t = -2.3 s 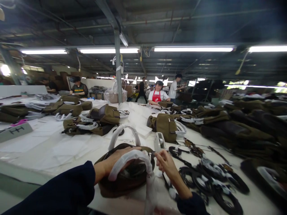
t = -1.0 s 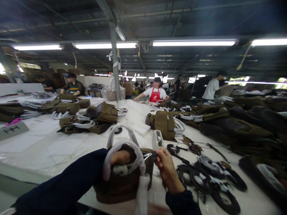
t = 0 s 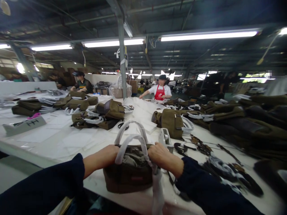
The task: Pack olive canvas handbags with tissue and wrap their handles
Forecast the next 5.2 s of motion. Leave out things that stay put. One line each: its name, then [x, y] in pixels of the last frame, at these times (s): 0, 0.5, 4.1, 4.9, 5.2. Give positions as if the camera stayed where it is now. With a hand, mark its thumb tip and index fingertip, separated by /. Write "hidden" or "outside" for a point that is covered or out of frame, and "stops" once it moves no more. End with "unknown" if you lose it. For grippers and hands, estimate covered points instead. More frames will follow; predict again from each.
olive canvas handbag with white-wrapped handles: [129, 169] [130, 171] [132, 164] [132, 162] [134, 161]
left hand: [120, 160]/[123, 163] [127, 162]/[133, 161] [118, 160]/[121, 158] [118, 155]/[121, 155] [109, 152]/[107, 155]
right hand: [150, 155]/[150, 159] [149, 156]/[149, 160] [159, 148]/[166, 152] [160, 146]/[167, 150] [160, 142]/[166, 146]

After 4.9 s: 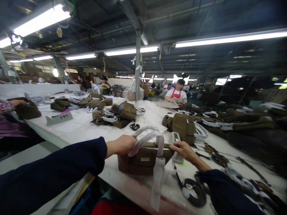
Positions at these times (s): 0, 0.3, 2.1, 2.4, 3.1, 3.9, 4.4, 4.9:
left hand: [133, 149]/[135, 149] [126, 145]/[124, 147] unknown
right hand: [170, 147]/[177, 152] [171, 143]/[176, 147] [172, 142]/[176, 147] [172, 142]/[177, 147] [172, 141]/[177, 145] [174, 143]/[179, 147] [173, 143]/[178, 147] [170, 142]/[175, 145]

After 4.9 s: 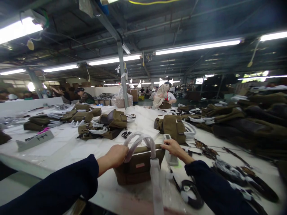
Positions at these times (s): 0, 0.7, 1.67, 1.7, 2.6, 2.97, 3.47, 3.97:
olive canvas handbag with white-wrapped handles: [138, 164] [139, 162] [136, 174] [136, 174] [129, 179] [125, 184] [123, 185] [122, 187]
right hand: [162, 146]/[167, 149] [164, 140]/[166, 136] [145, 143]/[148, 145] [145, 143]/[148, 146] [138, 148]/[140, 144] [136, 149]/[135, 150] [135, 154]/[133, 154] [138, 149]/[141, 158]

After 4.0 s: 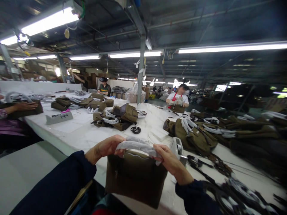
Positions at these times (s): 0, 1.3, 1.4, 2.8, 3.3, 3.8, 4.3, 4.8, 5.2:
olive canvas handbag with white-wrapped handles: [136, 176] [136, 181] [137, 181] [149, 172] [149, 172] [150, 173] [153, 175] [149, 175] [159, 161]
left hand: [123, 142]/[123, 150] [134, 144]/[139, 142] [136, 147]/[138, 146] [142, 134]/[142, 135] [144, 144]/[142, 142] [149, 132]/[151, 130] [154, 144]/[151, 144] [156, 127]/[155, 136] [157, 120]/[166, 129]
right hand: [154, 145]/[156, 155] [147, 147]/[152, 151] [147, 150]/[153, 151] [163, 142]/[163, 140] [160, 137]/[162, 138] [162, 139]/[160, 137] [161, 144]/[162, 143] [160, 133]/[159, 128] [155, 139]/[157, 125]

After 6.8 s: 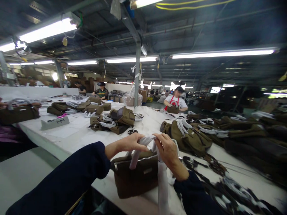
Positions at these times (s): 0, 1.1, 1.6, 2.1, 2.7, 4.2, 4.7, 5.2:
olive canvas handbag with white-wrapped handles: [138, 172] [130, 170] [112, 165] [112, 160] [114, 156] [127, 171] [129, 170] [133, 170]
small white wrapping strip: hidden hidden hidden [138, 149] [137, 145] [156, 156] [153, 156] [144, 146]
left hand: [149, 150]/[146, 149] [134, 125]/[133, 132] [120, 129]/[120, 136] [113, 131]/[115, 139] [116, 130]/[117, 138] [134, 137]/[135, 150] [136, 134]/[134, 142] [140, 139]/[137, 144]
right hand: [156, 139]/[153, 136] [158, 142]/[157, 138] [155, 154]/[157, 154] [135, 147]/[136, 145] [136, 140]/[138, 142] [145, 146]/[143, 147] [145, 149]/[146, 151] [146, 149]/[142, 153]

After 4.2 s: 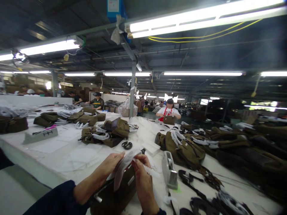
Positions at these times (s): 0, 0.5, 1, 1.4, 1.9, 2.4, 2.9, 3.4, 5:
olive canvas handbag with white-wrapped handles: [119, 190] [121, 188] [125, 187] [121, 190] [126, 188] [124, 187] [123, 186] [119, 189] [115, 196]
small white wrapping strip: [149, 171] [146, 170] [137, 160] [134, 163] [134, 160] [133, 160] [133, 157] [131, 157] [129, 159]
left hand: [128, 151]/[128, 165] [130, 147]/[127, 156] [134, 153]/[130, 158] [134, 156]/[131, 160] [135, 159]/[132, 165] [134, 157]/[130, 158] [131, 153]/[128, 155] [131, 146]/[127, 154] [129, 165]/[131, 152]
right hand: [139, 160]/[136, 161] [138, 164]/[139, 165] [138, 163]/[134, 168] [137, 164]/[136, 173] [135, 163]/[135, 173] [136, 160]/[137, 161] [136, 159]/[135, 166] [136, 160]/[134, 166] [118, 155]/[116, 160]

